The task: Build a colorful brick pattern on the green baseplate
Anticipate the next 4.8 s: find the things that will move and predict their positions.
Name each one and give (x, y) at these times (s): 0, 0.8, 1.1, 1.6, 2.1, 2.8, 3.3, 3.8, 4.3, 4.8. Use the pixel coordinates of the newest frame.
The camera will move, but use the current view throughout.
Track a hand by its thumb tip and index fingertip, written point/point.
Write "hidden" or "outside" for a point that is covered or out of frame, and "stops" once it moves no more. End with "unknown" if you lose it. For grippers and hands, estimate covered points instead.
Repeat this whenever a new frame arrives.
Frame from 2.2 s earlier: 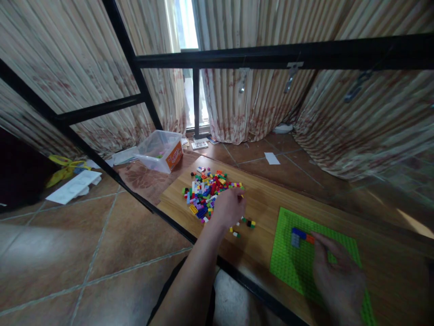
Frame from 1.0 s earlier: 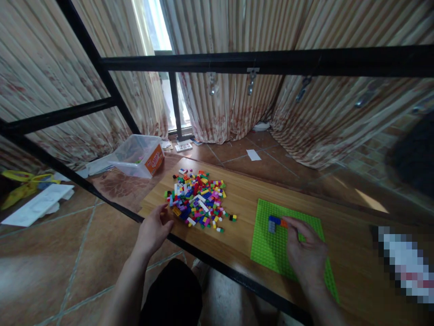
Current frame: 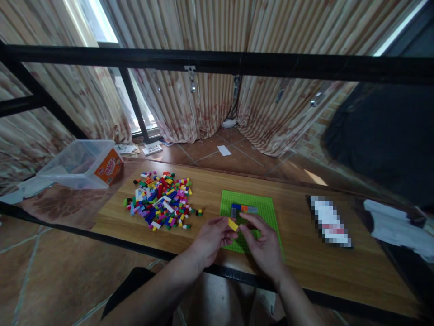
yellow brick: (233, 225) (240, 224) (234, 221) (234, 220) (234, 220) (234, 220) (235, 221) (238, 222) (237, 216) (237, 216)
left hand: (235, 219)/(238, 224) (227, 217)/(231, 220) (224, 220)/(229, 219) (229, 220)/(233, 213) (231, 220)/(233, 212) (232, 221)/(231, 213) (230, 221)/(230, 214) (231, 220)/(231, 215) (233, 215)/(234, 206) (242, 247)/(236, 222)
right hand: (244, 226)/(239, 216) (241, 231)/(237, 223) (234, 227)/(232, 218) (237, 227)/(234, 219) (236, 227)/(233, 221) (237, 226)/(233, 221) (236, 227)/(233, 221) (235, 228)/(233, 221) (282, 216)/(277, 213) (271, 219)/(263, 209)

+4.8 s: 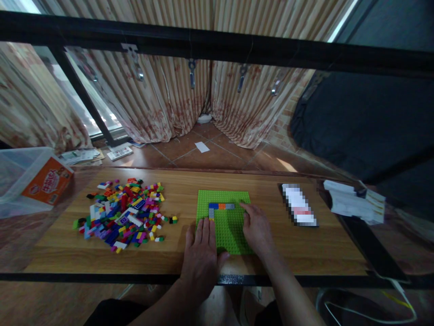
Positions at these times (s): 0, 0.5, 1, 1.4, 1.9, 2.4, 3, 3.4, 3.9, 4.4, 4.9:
left hand: (222, 249)/(214, 223) (227, 244)/(215, 223) (195, 216)/(202, 205) (205, 221)/(207, 208) (219, 229)/(214, 210) (218, 225)/(214, 209) (212, 222)/(209, 203) (202, 219)/(203, 202) (198, 215)/(200, 201) (202, 214)/(200, 202) (135, 193)/(139, 185)
right hand: (248, 214)/(240, 204) (247, 217)/(237, 207) (243, 212)/(234, 202) (232, 216)/(222, 205) (230, 218)/(221, 204) (227, 216)/(221, 208) (232, 213)/(224, 207) (235, 210)/(227, 205) (236, 206)/(236, 200) (245, 199)/(237, 196) (248, 202)/(244, 200)

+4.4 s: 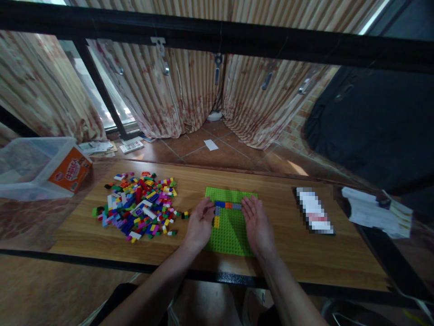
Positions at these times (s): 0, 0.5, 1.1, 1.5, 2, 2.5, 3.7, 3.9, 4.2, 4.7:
blue brick: hidden hidden hidden hidden (131, 204) (193, 215) (190, 202) (195, 203) (203, 205) (201, 206)
small lime green brick: hidden hidden hidden hidden hidden (190, 221) (191, 207) hidden hidden hidden
left hand: (214, 212)/(211, 200) (151, 186)/(154, 178) (116, 203)/(122, 195) (131, 208)/(128, 203) (130, 202)/(131, 196) (193, 215)/(198, 213) (194, 206)/(194, 204) (204, 210)/(210, 206) (202, 212)/(210, 206) (200, 212)/(207, 208)
right hand: (260, 200)/(250, 196) (263, 203)/(258, 201) (255, 210)/(254, 208) (250, 209)/(249, 206) (249, 207)/(248, 206) (213, 213)/(209, 207) (198, 205)/(199, 198) (204, 203)/(200, 198) (207, 202)/(200, 204) (207, 203)/(198, 206)

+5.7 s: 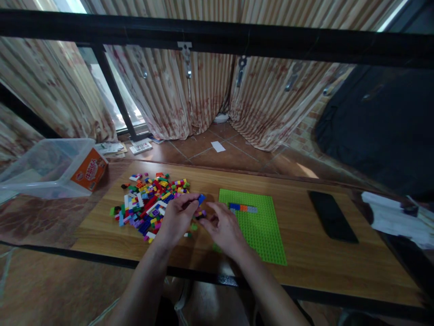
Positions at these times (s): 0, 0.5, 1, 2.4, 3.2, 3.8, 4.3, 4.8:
blue brick: (201, 199) (236, 228) (234, 233) stops
left hand: (203, 202)/(203, 197) (232, 231)/(239, 229) (224, 228)/(231, 226) (231, 229)/(228, 228) (237, 233)/(228, 230) (235, 224)/(225, 230) (192, 197)/(190, 206) (199, 199)/(197, 209)
right hand: (203, 220)/(203, 205) (238, 232)/(233, 228) (238, 236)/(235, 232) (238, 238)/(236, 233) (276, 217)/(271, 219) (248, 216)/(244, 214) (194, 241)/(188, 223) (201, 233)/(199, 225)

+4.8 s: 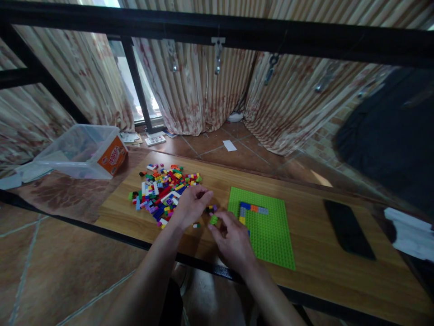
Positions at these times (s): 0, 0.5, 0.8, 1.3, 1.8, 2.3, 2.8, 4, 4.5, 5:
small lime green brick: (214, 220) (265, 233) (257, 235) (252, 233) stops
left hand: (212, 193)/(210, 202) (236, 207)/(233, 213) (245, 214)/(242, 220) (245, 222)/(245, 224) (250, 230)/(241, 220) (249, 230)/(241, 220) (249, 230)/(241, 220) (230, 211)/(237, 213) (229, 206)/(233, 210) (187, 175)/(188, 173)
right hand: (212, 225)/(211, 217) (267, 240)/(259, 229) (262, 239)/(255, 228) (256, 237)/(253, 234) (256, 237)/(252, 235) (255, 236)/(252, 234) (255, 236)/(251, 235) (290, 221)/(283, 219) (293, 222)/(286, 219) (274, 217)/(268, 215)

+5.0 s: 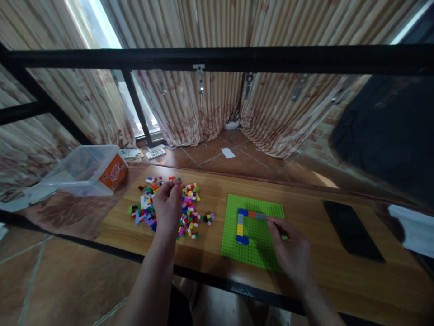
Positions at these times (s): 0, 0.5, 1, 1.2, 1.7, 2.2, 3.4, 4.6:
blue brick: hidden (174, 233) (170, 228) (169, 226) (167, 222) (214, 219) (264, 244) (260, 242)
left hand: (180, 187)/(182, 185) (114, 193)/(110, 190) (97, 196)/(94, 194) (99, 195)/(96, 193) (101, 195)/(99, 193) (179, 193)/(181, 191) (243, 234)/(250, 234) (256, 244)/(256, 246)
right hand: (270, 223)/(265, 221) (196, 237)/(190, 232) (145, 236)/(152, 223) (152, 235)/(157, 225) (164, 229)/(163, 226) (220, 217)/(218, 220) (269, 249)/(262, 244) (265, 245)/(257, 241)

